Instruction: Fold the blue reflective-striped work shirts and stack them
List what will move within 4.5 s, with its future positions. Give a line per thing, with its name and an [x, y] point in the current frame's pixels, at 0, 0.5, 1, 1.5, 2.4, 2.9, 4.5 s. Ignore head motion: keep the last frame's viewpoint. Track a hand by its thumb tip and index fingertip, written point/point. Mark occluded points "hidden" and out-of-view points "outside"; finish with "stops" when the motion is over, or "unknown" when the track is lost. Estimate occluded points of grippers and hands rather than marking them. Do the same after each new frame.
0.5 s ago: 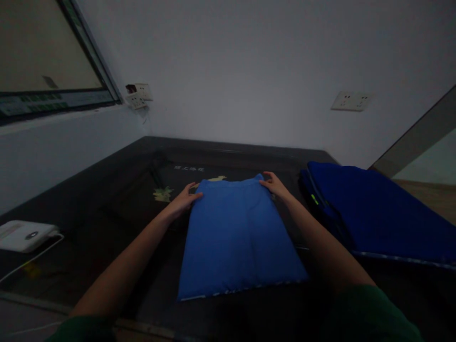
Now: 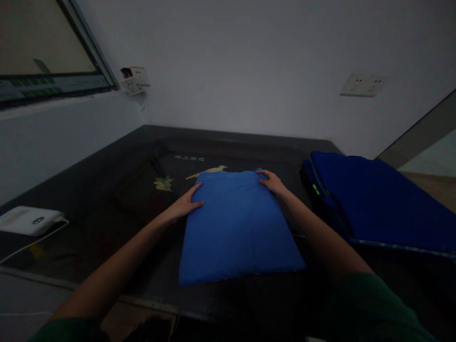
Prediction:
light blue reflective-striped work shirt: [238, 226] [236, 225] [237, 229] [237, 228] [235, 225] [235, 225] [268, 212]
right hand: [260, 179]/[257, 172] [264, 178]/[262, 172] [251, 180]/[249, 169] [256, 184]/[261, 176] [269, 235]/[266, 216] [262, 264]/[255, 236] [331, 213]/[323, 189]

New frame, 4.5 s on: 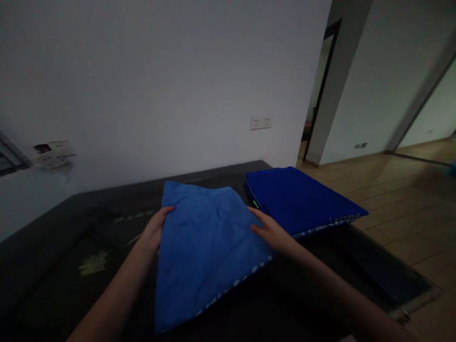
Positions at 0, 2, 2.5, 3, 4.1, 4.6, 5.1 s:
light blue reflective-striped work shirt: [207, 247] [291, 196] [288, 196] [297, 204] stops
left hand: [183, 205]/[188, 202] [312, 240]/[316, 217] [311, 237]/[311, 216] [198, 265]/[199, 276] [199, 277]/[204, 288] stops

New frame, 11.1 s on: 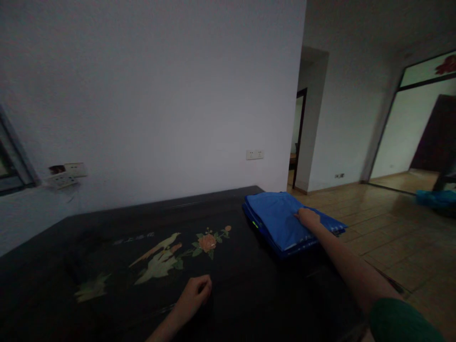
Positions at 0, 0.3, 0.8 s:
light blue reflective-striped work shirt: [285, 219] [284, 220] [238, 166]
left hand: [214, 279]/[207, 292] [214, 278]/[207, 291] [228, 253]/[223, 236]
right hand: [296, 214]/[299, 215] [296, 203]/[295, 205] [247, 98]/[248, 113]

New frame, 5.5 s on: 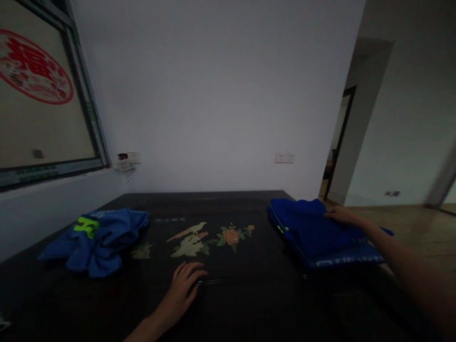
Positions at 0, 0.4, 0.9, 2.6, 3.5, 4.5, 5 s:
dark blue Anji work shirt: [321, 232] [313, 192] [265, 277] [247, 201] [235, 290] [169, 220] [170, 223]
light blue reflective-striped work shirt: hidden [336, 244] [336, 244] [336, 244] [336, 244] [336, 244] [321, 235]
left hand: [193, 283]/[207, 275] [234, 275]/[244, 271] [236, 254]/[239, 250] [153, 105]/[152, 105] outside/[196, 288] [155, 231]/[150, 225] [161, 227]/[145, 219]
right hand: [325, 210]/[329, 218] [306, 157]/[309, 165] [268, 186]/[273, 194] unknown

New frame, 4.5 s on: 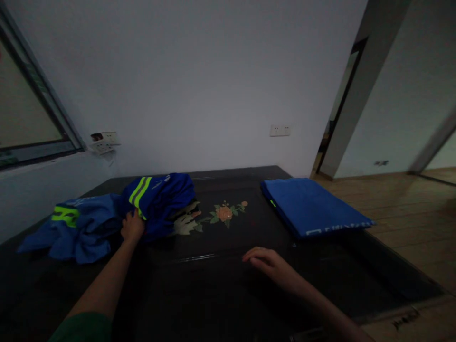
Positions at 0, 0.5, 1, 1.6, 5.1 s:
dark blue Anji work shirt: [158, 204] [158, 207] [148, 213] stops
light blue reflective-striped work shirt: [313, 206] [310, 206] [307, 205] [255, 196] hidden
left hand: [144, 216]/[139, 210] [149, 211]/[131, 204] [178, 226]/[182, 212] [245, 208]/[231, 186] unknown

